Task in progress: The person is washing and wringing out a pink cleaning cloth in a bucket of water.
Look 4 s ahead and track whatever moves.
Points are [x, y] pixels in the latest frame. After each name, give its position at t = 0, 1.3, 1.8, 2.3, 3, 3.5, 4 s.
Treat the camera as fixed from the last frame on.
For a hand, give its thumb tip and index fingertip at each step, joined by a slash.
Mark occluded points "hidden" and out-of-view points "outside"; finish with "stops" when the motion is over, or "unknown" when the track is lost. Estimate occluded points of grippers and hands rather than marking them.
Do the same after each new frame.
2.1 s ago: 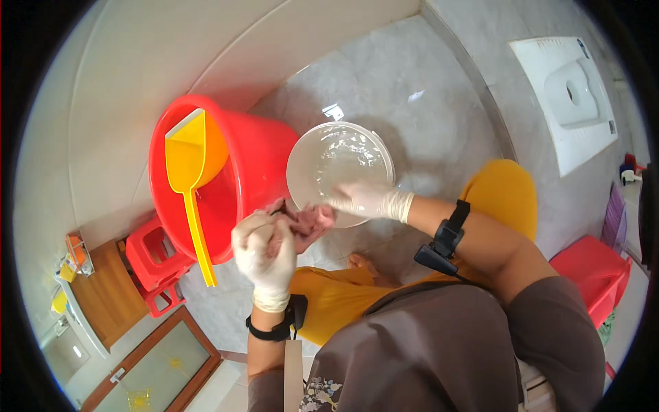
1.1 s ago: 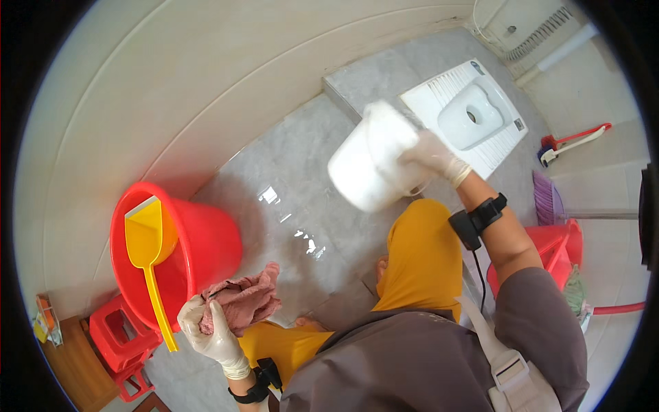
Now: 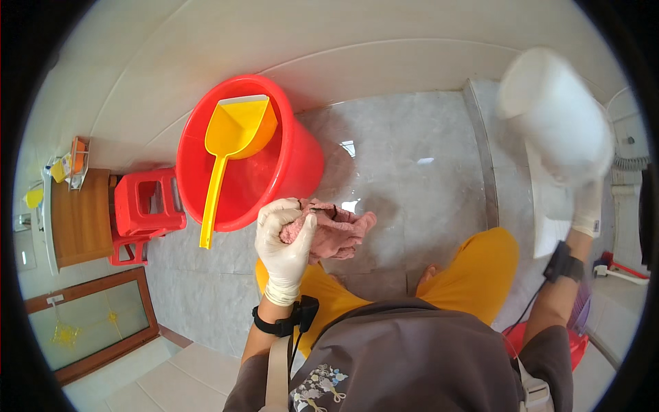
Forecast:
pink cleaning cloth: [329, 231] [352, 195] stops
small white bucket: [554, 115] [365, 183] [364, 195] stops
yellow water scoop: [237, 134] [239, 135] [251, 133] [259, 140] [259, 151] [255, 130] [387, 139]
left hand: [307, 220]/[297, 219] [225, 233]/[212, 231] [260, 245]/[256, 234] [262, 315]/[255, 308] [307, 410]/[316, 408] outside outside/[304, 411]
right hand: [586, 169]/[581, 160] [351, 229]/[355, 223] [284, 193]/[286, 189] [283, 146]/[286, 134] [280, 172]/[292, 168] [305, 184]/[321, 183] [476, 218]/[493, 225]

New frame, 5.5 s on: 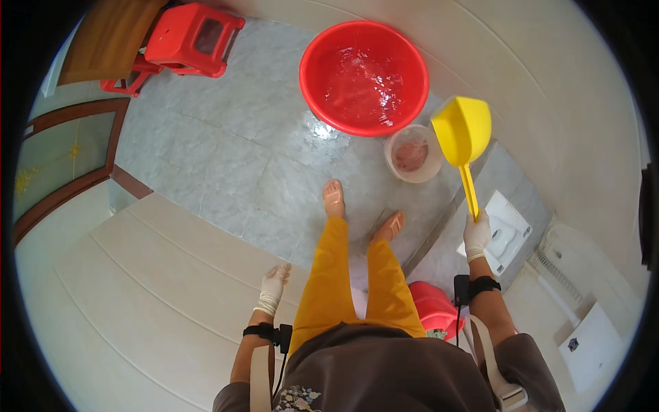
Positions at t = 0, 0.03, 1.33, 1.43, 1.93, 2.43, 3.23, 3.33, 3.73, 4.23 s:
yellow water scoop: [462, 137] [462, 130] [359, 73] [360, 70] [378, 60] [463, 145] [464, 164] [463, 163] [445, 159] [426, 99]
left hand: [284, 264]/[289, 265] [283, 263]/[287, 265] [288, 282]/[296, 285] [290, 281]/[298, 283] [296, 274]/[303, 276] [309, 273]/[316, 275] [328, 274]/[333, 275] [331, 273]/[334, 274] [332, 271]/[336, 273] [321, 267]/[326, 270]
right hand: [473, 215]/[478, 211] [471, 212]/[477, 207] [378, 111]/[385, 112] [383, 113]/[390, 115] [408, 131]/[411, 133] [478, 221]/[480, 224] [474, 225]/[479, 224] [473, 225]/[479, 223] [481, 221]/[484, 216] [455, 179]/[459, 169]

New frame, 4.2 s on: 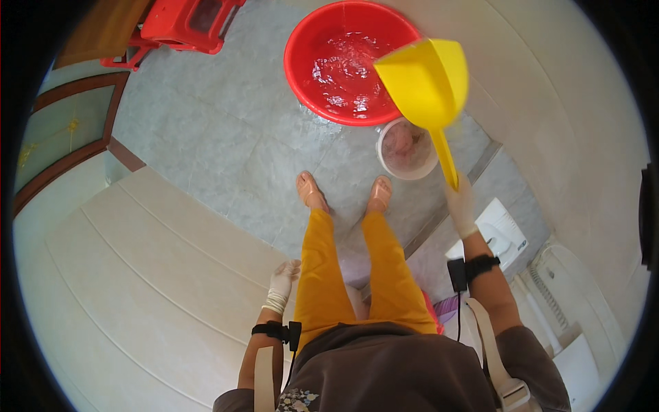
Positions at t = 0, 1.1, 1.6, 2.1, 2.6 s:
pink cleaning cloth: [406, 144] [406, 144] [406, 144] [398, 150] [399, 181]
small white bucket: [409, 149] [409, 149] [410, 151] [398, 151] [386, 188]
yellow water scoop: [426, 91] [364, 68] stops
left hand: [292, 259]/[298, 262] [295, 249]/[300, 255] [285, 246]/[291, 251] [275, 255]/[283, 258] [226, 275]/[235, 274]
right hand: [446, 182]/[452, 172] [438, 161]/[439, 162] [434, 171]/[431, 174] [418, 170]/[423, 167] [434, 179]/[439, 185]

